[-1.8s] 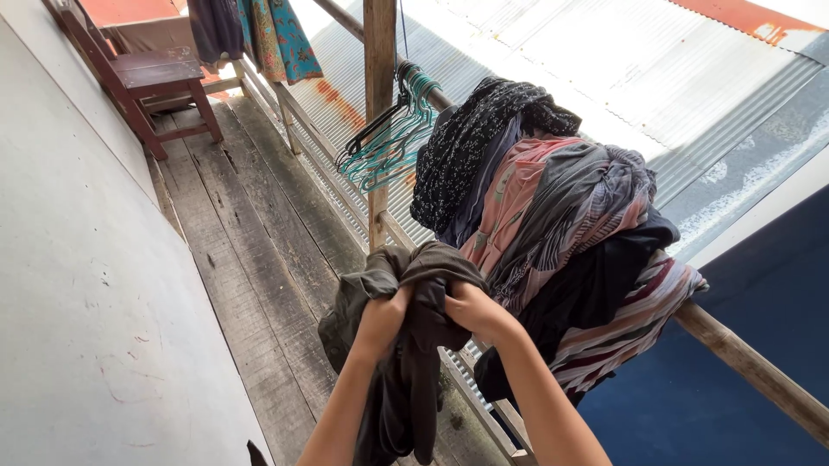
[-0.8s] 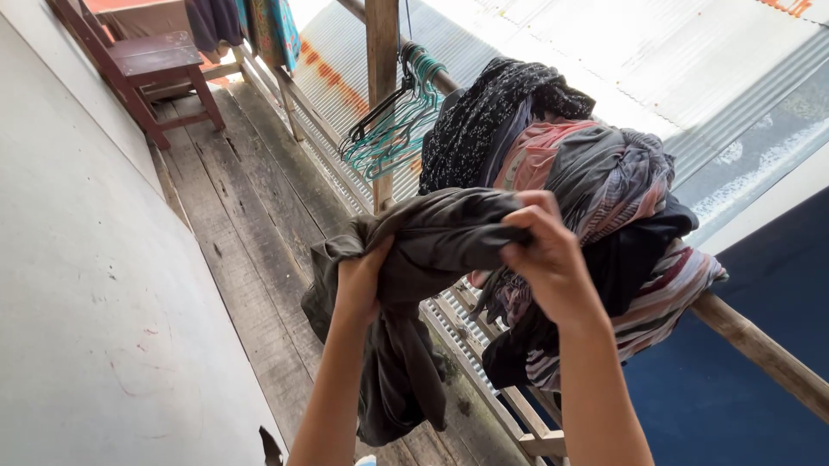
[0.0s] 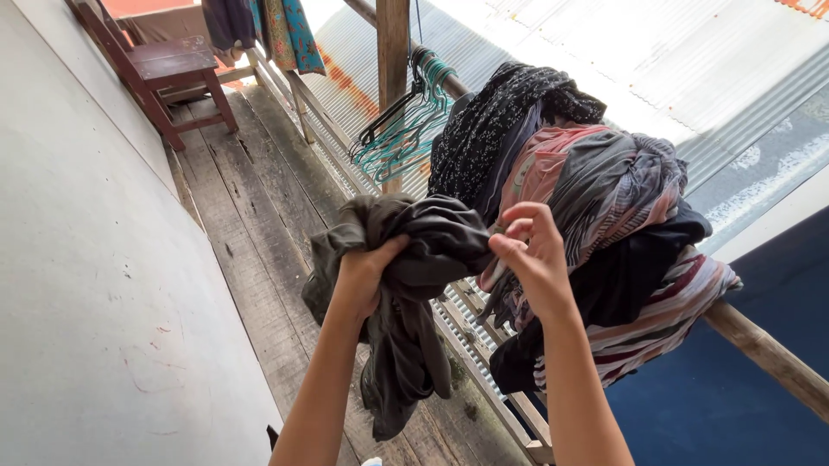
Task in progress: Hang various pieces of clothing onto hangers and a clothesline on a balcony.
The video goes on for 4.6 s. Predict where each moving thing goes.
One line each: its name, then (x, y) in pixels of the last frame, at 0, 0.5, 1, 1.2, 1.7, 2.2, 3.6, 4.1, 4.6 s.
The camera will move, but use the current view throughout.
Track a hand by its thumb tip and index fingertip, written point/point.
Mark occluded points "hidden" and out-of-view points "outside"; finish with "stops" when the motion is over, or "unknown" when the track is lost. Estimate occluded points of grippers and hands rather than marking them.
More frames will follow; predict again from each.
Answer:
dark olive shirt: (404, 285) (410, 300) (403, 290) (395, 290) (398, 288) (381, 282) (379, 293) (410, 275) (407, 293)
left hand: (401, 239)/(405, 227) (424, 285)/(416, 287) (424, 242)/(421, 252) (397, 231)/(401, 240) (403, 238)/(405, 229) (372, 227)/(376, 227) (347, 164)/(395, 173) (404, 261)/(388, 233) (369, 176)/(392, 174)
right hand: (494, 239)/(502, 211) (487, 242)/(479, 231) (476, 218)/(480, 218) (506, 240)/(509, 229) (430, 258)/(434, 235) (502, 215)/(511, 216) (388, 257)/(428, 190) (434, 156)/(424, 149) (437, 210)/(433, 196)

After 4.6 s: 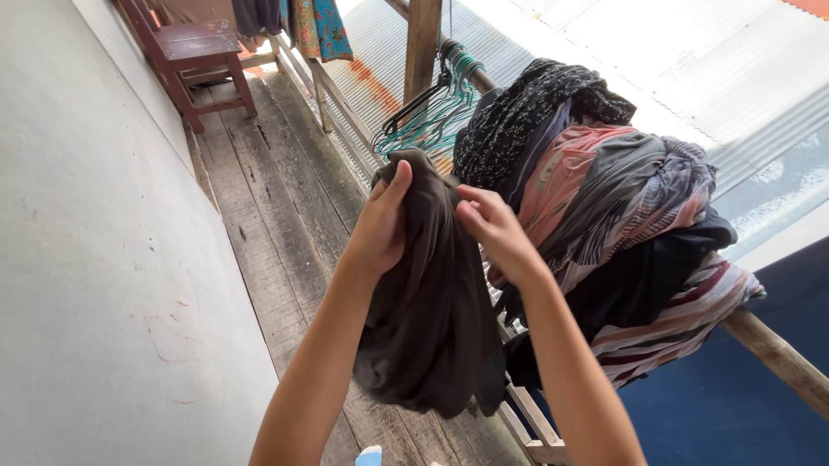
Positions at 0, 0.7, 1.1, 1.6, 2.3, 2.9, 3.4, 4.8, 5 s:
dark olive shirt: (427, 285) (414, 290) (441, 270) (413, 282) (404, 286) (413, 286) (420, 294) (412, 284) (403, 279)
left hand: (400, 166)/(422, 165) (407, 261)/(383, 217) (413, 241)/(409, 224) (412, 235)/(416, 222) (361, 225)/(364, 225) (390, 208)/(398, 202) (445, 235)/(434, 234) (399, 219)/(397, 209) (387, 213)/(388, 211)
right hand: (461, 205)/(457, 191) (456, 179)/(454, 178) (477, 155)/(483, 161) (424, 258)/(416, 251) (482, 197)/(472, 195) (475, 259)/(481, 216) (464, 207)/(463, 215) (446, 262)/(445, 247) (464, 223)/(456, 214)

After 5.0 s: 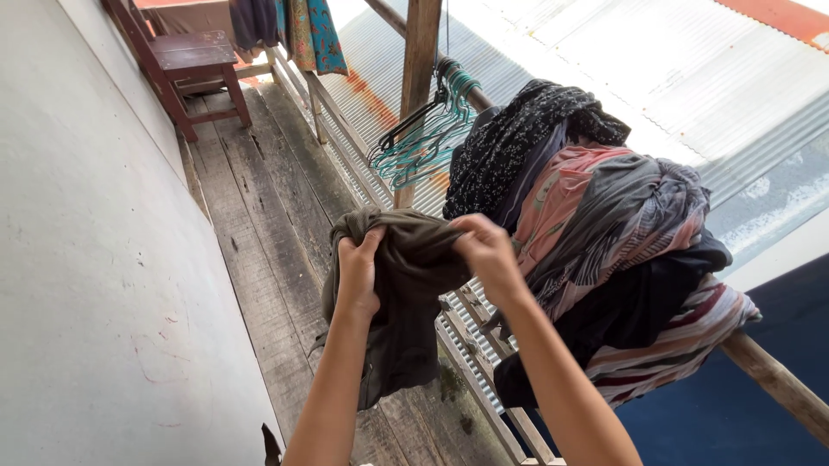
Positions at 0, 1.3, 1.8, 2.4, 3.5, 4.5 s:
dark olive shirt: (399, 291) (418, 276) (397, 280) (395, 288) (396, 295) (402, 285)
left hand: (382, 226)/(383, 223) (393, 230)/(376, 238) (398, 223)/(395, 232) (385, 238)/(374, 240) (394, 247)/(386, 240) (435, 221)/(424, 238)
right hand: (459, 235)/(451, 226) (505, 233)/(506, 207) (429, 287)/(431, 226) (443, 269)/(462, 255) (422, 278)/(422, 258) (450, 247)/(434, 219)

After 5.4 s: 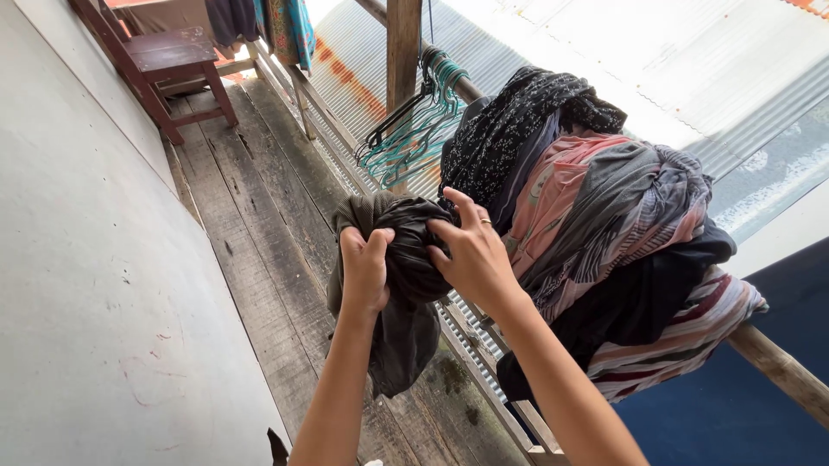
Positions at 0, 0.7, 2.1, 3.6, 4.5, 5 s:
dark olive shirt: (402, 278) (390, 267) (393, 273) (404, 284) (406, 304) (414, 308)
left hand: (387, 231)/(370, 240) (352, 217)/(339, 242) (408, 219)/(384, 240) (405, 239)/(380, 251) (416, 256)/(383, 270) (404, 245)/(391, 232)
right hand: (430, 249)/(431, 223) (501, 174)/(488, 175) (455, 232)/(448, 219) (470, 234)/(452, 222) (433, 219)/(428, 197) (411, 201)/(403, 194)

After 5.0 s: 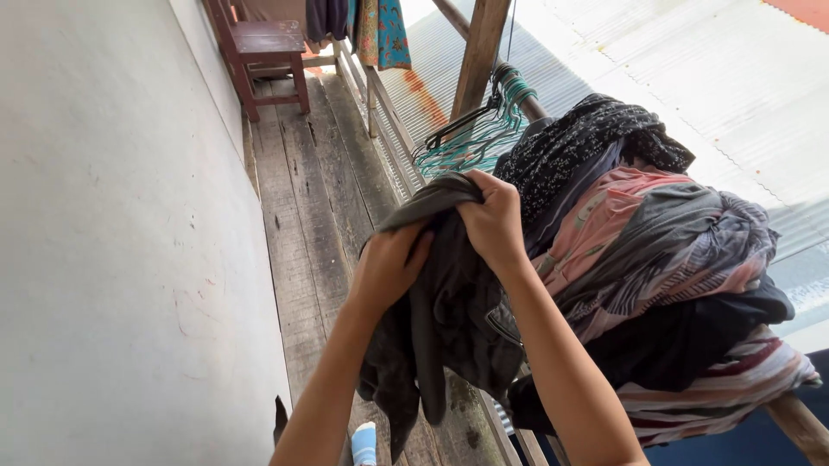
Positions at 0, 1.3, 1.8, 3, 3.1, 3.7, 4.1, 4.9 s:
dark olive shirt: (434, 298) (380, 199) (393, 180) (312, 263) (312, 273) (385, 325) (405, 343) (383, 319)
teal wire hanger: hidden hidden (495, 149) (452, 169) (485, 163) (540, 245) (572, 293) (542, 294)
left hand: (436, 234)/(427, 222) (366, 145)/(369, 131) (379, 141)/(380, 130) (285, 193)/(286, 176) (286, 198)/(283, 182) (380, 230)/(374, 205) (414, 226)/(409, 203) (433, 281)/(400, 213)
right hand: (452, 197)/(446, 188) (463, 173)/(465, 172) (462, 163)/(465, 164) (377, 204)/(386, 202) (400, 195)/(408, 193) (430, 242)/(443, 242) (462, 261)/(475, 265) (438, 232)/(446, 214)

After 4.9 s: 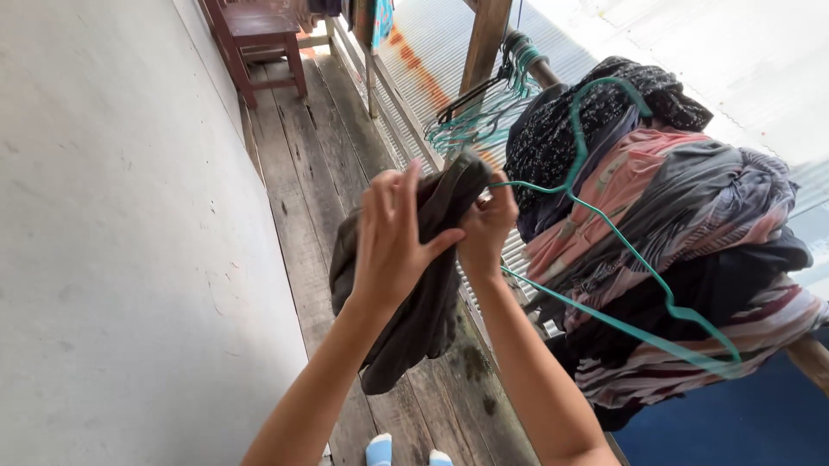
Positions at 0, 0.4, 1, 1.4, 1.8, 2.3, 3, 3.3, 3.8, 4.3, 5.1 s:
dark olive shirt: (412, 278) (456, 241) (462, 257) (436, 287) (440, 273) (412, 267) (378, 273) (387, 283) (423, 256) (425, 257) (410, 244)
teal wire hanger: (570, 246) (606, 239) (621, 234) (585, 235) (571, 181) (553, 183) (449, 172) (440, 190) (439, 165) (419, 171) (438, 180)
left hand: (463, 236)/(427, 168) (431, 233)/(420, 222) (397, 176)/(406, 167) (417, 191)/(427, 163) (433, 206)/(437, 189) (422, 178)/(416, 166) (314, 191)/(311, 165) (324, 193)/(324, 175) (334, 186)/(328, 165) (320, 177)/(323, 159) (345, 186)/(349, 174)
right hand: (461, 191)/(469, 172) (508, 162)/(524, 158) (549, 181)/(557, 182) (520, 189)/(528, 189) (474, 174)/(476, 177) (473, 249)/(456, 240) (454, 248)/(458, 218) (478, 236)/(483, 224) (537, 189)/(536, 182) (538, 202)/(540, 178) (480, 193)/(504, 158)

